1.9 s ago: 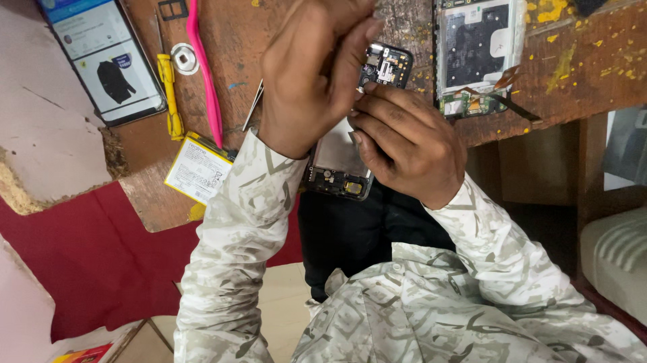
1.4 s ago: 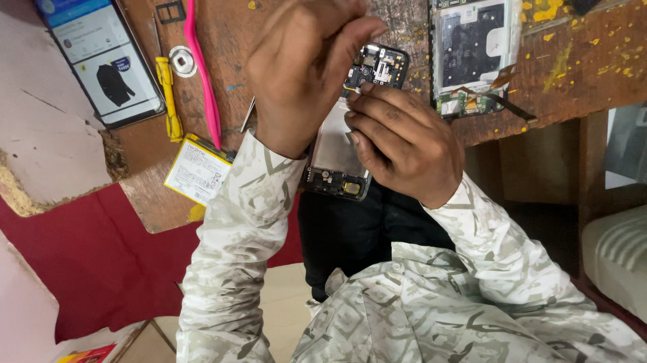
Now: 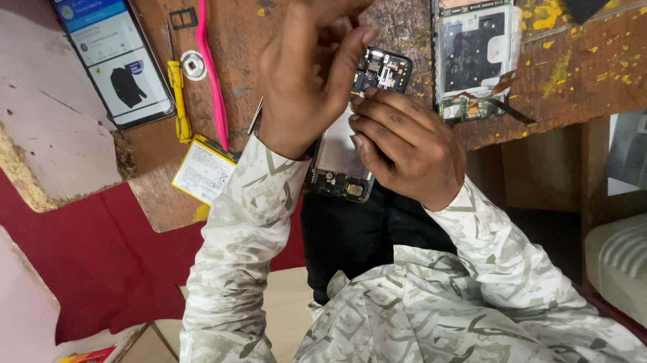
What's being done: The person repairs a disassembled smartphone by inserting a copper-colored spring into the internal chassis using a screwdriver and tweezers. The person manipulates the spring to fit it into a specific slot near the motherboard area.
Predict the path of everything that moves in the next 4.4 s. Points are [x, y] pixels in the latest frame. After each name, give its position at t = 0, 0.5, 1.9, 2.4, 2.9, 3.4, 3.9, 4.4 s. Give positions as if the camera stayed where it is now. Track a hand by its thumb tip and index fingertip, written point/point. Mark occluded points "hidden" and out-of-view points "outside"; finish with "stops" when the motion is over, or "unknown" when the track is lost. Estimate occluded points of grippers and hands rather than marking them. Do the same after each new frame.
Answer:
copper-colored precision screwdriver: hidden hidden [323, 3] outside outside outside [351, 19] [383, 35]
open black smartphone chassis with silver battery bay: [359, 124] [359, 124] [359, 124] [359, 124] [359, 124] [359, 124] [359, 124] [371, 129]
left hand: [364, 22]/[346, 4] [374, 24]/[344, 7] [337, 2]/outside outside outside outside [355, 20]/outside [391, 37]/outside
right hand: [359, 130]/[357, 118] [358, 132]/[356, 119] [358, 130]/[354, 117] [382, 107]/[389, 73] [352, 20]/[359, 11] outside [392, 127]/[413, 97] [398, 115]/[405, 96]

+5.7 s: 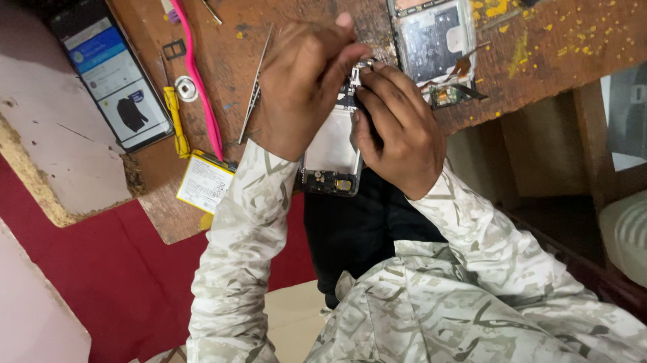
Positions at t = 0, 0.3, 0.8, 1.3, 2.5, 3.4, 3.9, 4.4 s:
copper-colored precision screwdriver: hidden hidden hidden hidden [332, 28] [303, 3] [323, 16] [313, 8]
open black smartphone chassis with silver battery bay: [340, 126] [337, 125] [337, 124] [337, 122] [338, 123] [337, 119] [336, 109] [333, 103]
left hand: [364, 46]/[344, 29] [360, 29]/[348, 1] [353, 30]/outside [360, 30]/outside [339, 19]/outside outside [319, 7]/outside [319, 14]/outside
right hand: [360, 108]/[361, 87] [358, 107]/[361, 86] [358, 107]/[361, 87] [357, 104]/[360, 83] [356, 107]/[361, 86] [358, 107]/[362, 85] [355, 108]/[355, 100] [354, 113]/[350, 105]

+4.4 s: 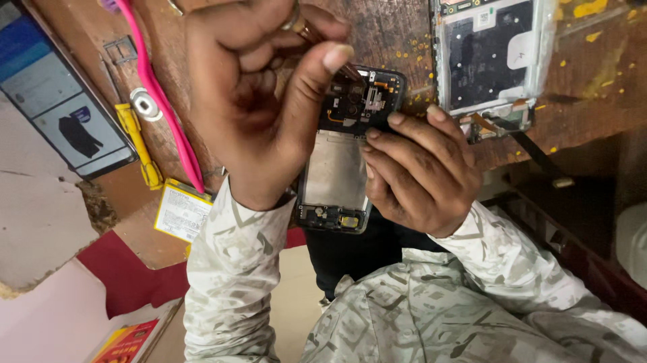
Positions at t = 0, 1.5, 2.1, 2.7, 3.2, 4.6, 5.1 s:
copper-colored precision screwdriver: [321, 44] [345, 83] [354, 98] hidden hidden [366, 117] [376, 128]
open black smartphone chassis with silver battery bay: [347, 148] [356, 153] [364, 176] [368, 180] [368, 171] [369, 178] [369, 178]
left hand: [330, 51]/[281, 23] [360, 85]/[312, 64] [379, 89]/[338, 70] [370, 103]/[331, 89] [364, 93]/[335, 76] [380, 115]/[354, 103] [370, 121]/[367, 114]
right hand: [374, 162]/[370, 147] [374, 161]/[369, 143] [447, 186]/[457, 162] [397, 97]/[393, 76] [387, 85]/[385, 63] unknown

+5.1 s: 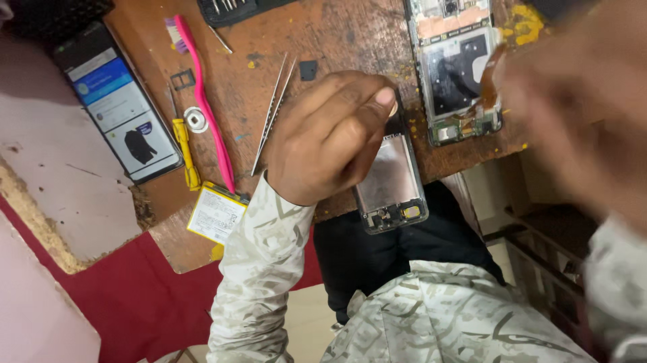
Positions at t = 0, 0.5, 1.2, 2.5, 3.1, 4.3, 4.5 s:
copper-colored precision screwdriver: [390, 108] [381, 85] [372, 77] [360, 81] hidden [302, 76] [322, 80]
open black smartphone chassis with silver battery bay: [381, 157] [386, 161] [379, 157] [392, 169] [371, 182] [384, 183] [387, 188]
left hand: [384, 109]/[385, 91] [385, 88]/[372, 71] [394, 83]/[368, 53] [372, 65]/[328, 57] [324, 64]/[279, 45] [323, 55]/[263, 23] [332, 55]/[269, 21]

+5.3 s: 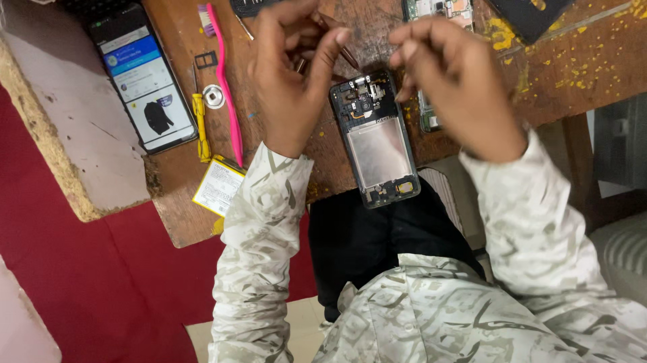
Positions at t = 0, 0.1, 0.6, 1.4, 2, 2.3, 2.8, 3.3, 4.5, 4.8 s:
copper-colored precision screwdriver: [338, 46] [344, 50] [356, 51] [336, 50] [294, 31] [307, 52] [343, 55] [343, 63] [352, 65] hidden
open black smartphone chassis with silver battery bay: [374, 139] [374, 139] [373, 138] [367, 141] [367, 142] [367, 142] [367, 129] [366, 124] stops
left hand: [343, 31]/[312, 12] [347, 36]/[322, 13] [358, 48]/[339, 23] [337, 42]/[312, 32] [289, 24]/[257, 16] [302, 35]/[258, 10] [351, 71]/[324, 31] [354, 76]/[328, 39] [360, 76]/[344, 45] [374, 71]/[376, 56]
right hand: [404, 56]/[393, 53] [395, 104]/[391, 92] [385, 157]/[380, 145] [380, 157]/[377, 146] [382, 162]/[379, 151] [383, 180]/[381, 163] [372, 200]/[367, 152] [365, 193]/[365, 149] stops

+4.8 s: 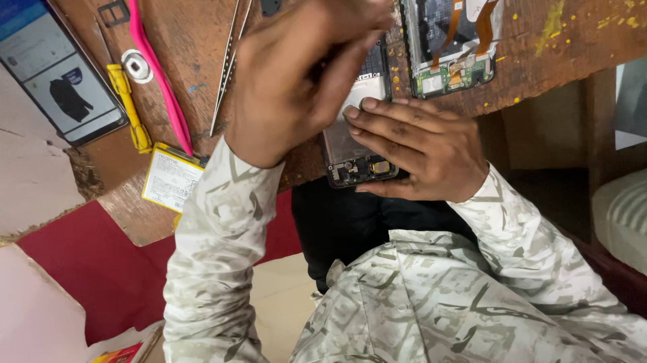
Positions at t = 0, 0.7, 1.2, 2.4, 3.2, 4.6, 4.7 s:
left hand: [366, 32]/[368, 13] [372, 22]/[357, 3] [379, 39]/[353, 9] [376, 19]/[350, 12] [367, 23]/[356, 4] [357, 8]/outside [356, 7]/outside

